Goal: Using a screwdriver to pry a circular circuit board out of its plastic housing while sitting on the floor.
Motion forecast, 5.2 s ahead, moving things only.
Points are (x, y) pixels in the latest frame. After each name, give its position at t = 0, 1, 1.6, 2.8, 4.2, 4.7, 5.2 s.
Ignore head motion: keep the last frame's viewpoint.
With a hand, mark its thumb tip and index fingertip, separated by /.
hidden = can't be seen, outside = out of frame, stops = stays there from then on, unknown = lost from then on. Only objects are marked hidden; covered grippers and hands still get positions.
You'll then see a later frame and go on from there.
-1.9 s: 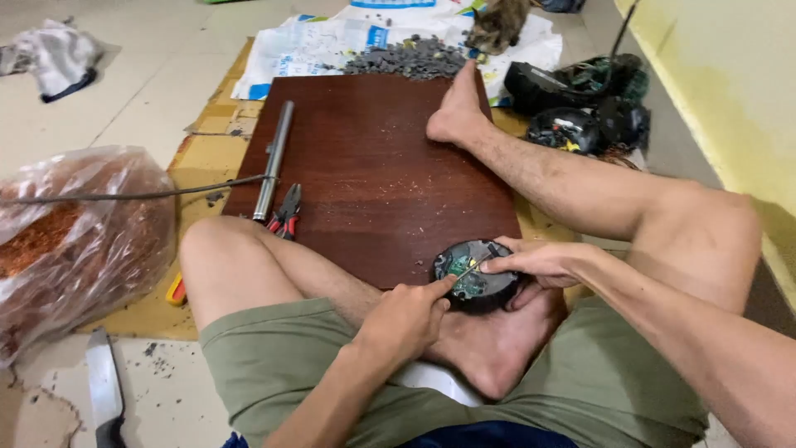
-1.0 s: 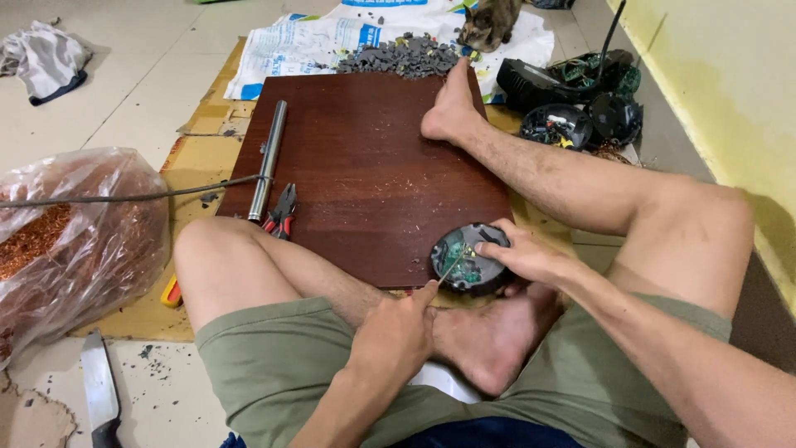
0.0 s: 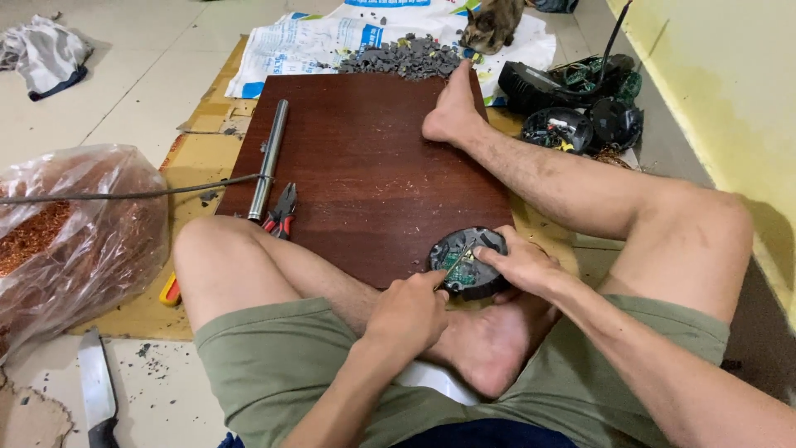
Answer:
round black housing with green circuit board: (470, 263) (476, 256) (475, 251) (466, 231) (474, 232) stops
purple-handled screwdriver: (445, 275) (440, 266) (442, 258) (414, 282) (426, 287) stops
left hand: (438, 296)/(442, 278) (432, 295)/(436, 269) (437, 282)/(439, 266) (411, 301)/(415, 288) (409, 307)/(413, 295) (405, 318)/(416, 300) (409, 311)/(415, 298)
right hand: (469, 254)/(485, 238) (483, 245)/(484, 235) (476, 235)/(503, 227) (469, 251)/(504, 228) (485, 252)/(513, 217) (492, 246)/(512, 216) (493, 248)/(515, 217)

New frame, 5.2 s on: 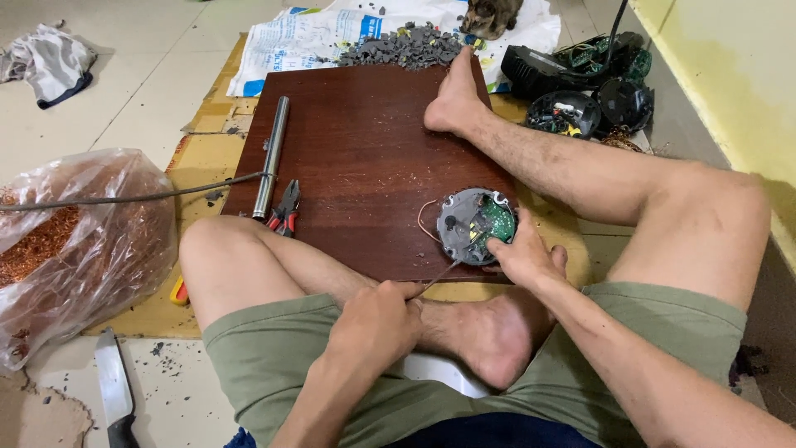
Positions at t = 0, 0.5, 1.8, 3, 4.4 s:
round black housing with green circuit board: (476, 228) (477, 227) (493, 240) (507, 239) (496, 245)
purple-handled screwdriver: (429, 285) (449, 271) (448, 270) (451, 269) (441, 275)
left hand: (410, 310)/(416, 296) (428, 296)/(432, 302) (427, 300)/(430, 298) (442, 295)/(448, 278) (425, 314)/(432, 279)
right hand: (495, 243)/(517, 211) (491, 247)/(510, 215) (494, 187)/(508, 200) (533, 195)/(537, 213) (527, 209)/(552, 189)

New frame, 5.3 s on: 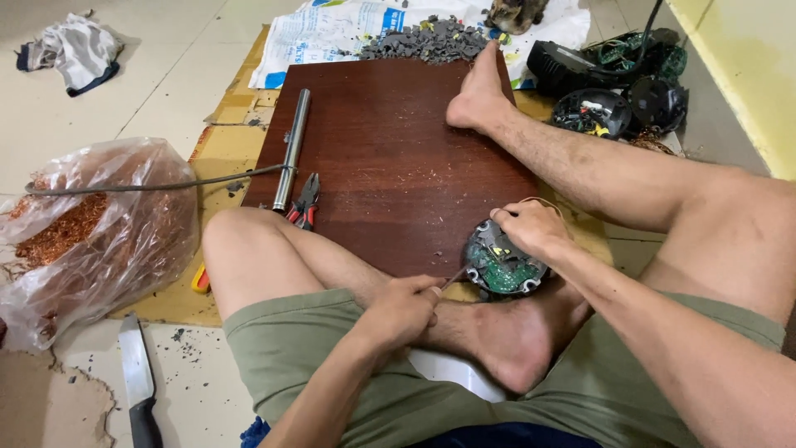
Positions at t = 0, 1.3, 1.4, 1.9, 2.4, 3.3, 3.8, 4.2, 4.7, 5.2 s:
round black housing with green circuit board: (506, 258) (509, 265) (509, 263) (508, 254) (503, 254) (507, 247) (505, 242) (506, 240) (515, 243) (515, 234)
purple-handled screwdriver: (448, 283) (458, 290) (463, 287) (480, 274) (475, 271) (473, 286) (483, 284) (485, 283) (500, 275) (499, 268)
left hand: (437, 296)/(443, 289) (441, 301)/(455, 293) (450, 299)/(461, 294) (480, 286)/(487, 280) (470, 280)/(476, 270) (458, 308)/(475, 294) (472, 319)/(471, 295) (470, 330)/(475, 307) (498, 319)/(492, 285) (505, 302)/(497, 276)
right hand: (494, 212)/(495, 220) (500, 224)/(503, 230) (502, 221)/(506, 228) (513, 218)/(514, 229) (531, 215)/(528, 226) (496, 206)/(497, 209) (515, 203)/(524, 206) (515, 201)/(521, 206) (528, 199)/(530, 213) (541, 196)/(545, 212)

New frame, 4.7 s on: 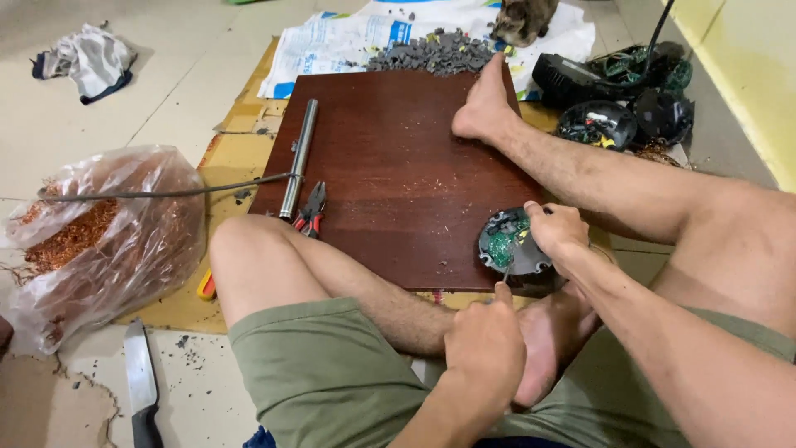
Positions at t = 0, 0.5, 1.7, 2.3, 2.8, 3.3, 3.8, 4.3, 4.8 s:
purple-handled screwdriver: (504, 281) (503, 274) (494, 273) (478, 287) (478, 292) (471, 290) (471, 282) (457, 278) (471, 296)
left hand: (502, 325)/(496, 291) (509, 308)/(501, 282) (502, 304)/(499, 280) (462, 313)/(477, 296) (466, 324)/(472, 299) (452, 321)/(462, 303) (453, 318)/(460, 288) (439, 313)/(444, 284) (459, 331)/(467, 307)

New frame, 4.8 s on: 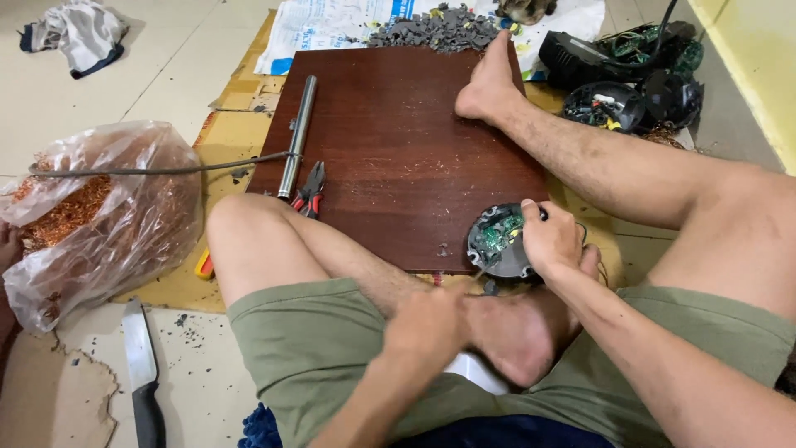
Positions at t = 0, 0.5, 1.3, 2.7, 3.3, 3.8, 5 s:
round black housing with green circuit board: (505, 241) (504, 240) (504, 239) (513, 230) (502, 229) (499, 190) (535, 156)
purple-handled screwdriver: (471, 281) (483, 277) (460, 296) (495, 278) (450, 266) (415, 224) (411, 232)
left hand: (459, 316)/(467, 292) (471, 314)/(475, 283) (438, 321)/(453, 299) (497, 297)/(500, 280) (442, 279)/(450, 262) (407, 240)/(411, 222) (392, 238)/(396, 231)
right hand: (529, 204)/(533, 208) (528, 202)/(532, 208) (529, 203)/(530, 208) (549, 198)/(545, 196) (532, 204)/(533, 197) (511, 158)/(529, 158) (546, 149)/(571, 153)

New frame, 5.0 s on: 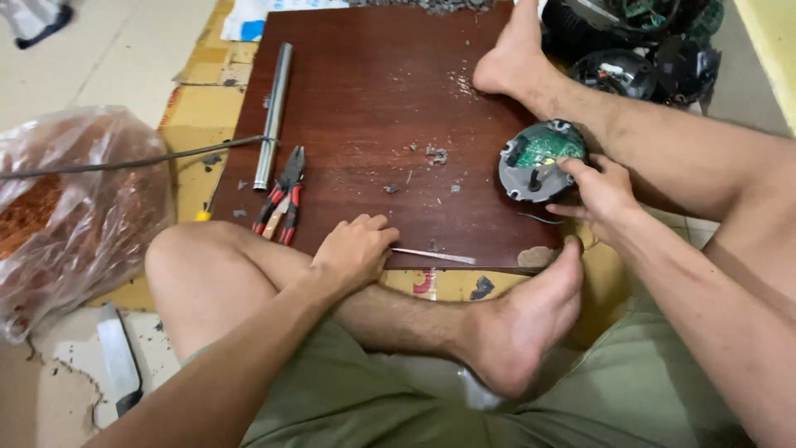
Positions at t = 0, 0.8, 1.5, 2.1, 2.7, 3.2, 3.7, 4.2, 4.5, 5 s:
round black housing with green circuit board: (542, 162) (514, 202) (496, 234) (494, 240) (499, 230) (498, 223) (536, 210) (525, 216) (527, 220) (525, 231)
purple-handled screwdriver: (404, 250) (437, 225) (459, 300) (459, 300) (459, 300) (459, 300) (430, 295) (444, 296) (449, 293) (447, 301)
blue microfiber duster mitt: outside outside outside (138, 345) (349, 145) (269, 131) stops
left hand: (384, 252)/(388, 244) (433, 242)/(432, 235) outside (133, 291)/(143, 283) (299, 92)/(306, 76) (469, 293)/(428, 280) (421, 311)/(426, 294) (440, 318)/(436, 290) (441, 322)/(437, 292) (426, 329)/(431, 311)
right hand: (556, 157)/(583, 156) (531, 184)/(544, 188) (520, 214)/(522, 220) (514, 223)/(534, 221) (526, 213)/(538, 220) (521, 211)/(534, 207) (562, 204)/(582, 199) (549, 196)/(574, 206) (544, 201)/(563, 205) (539, 201)/(531, 189)

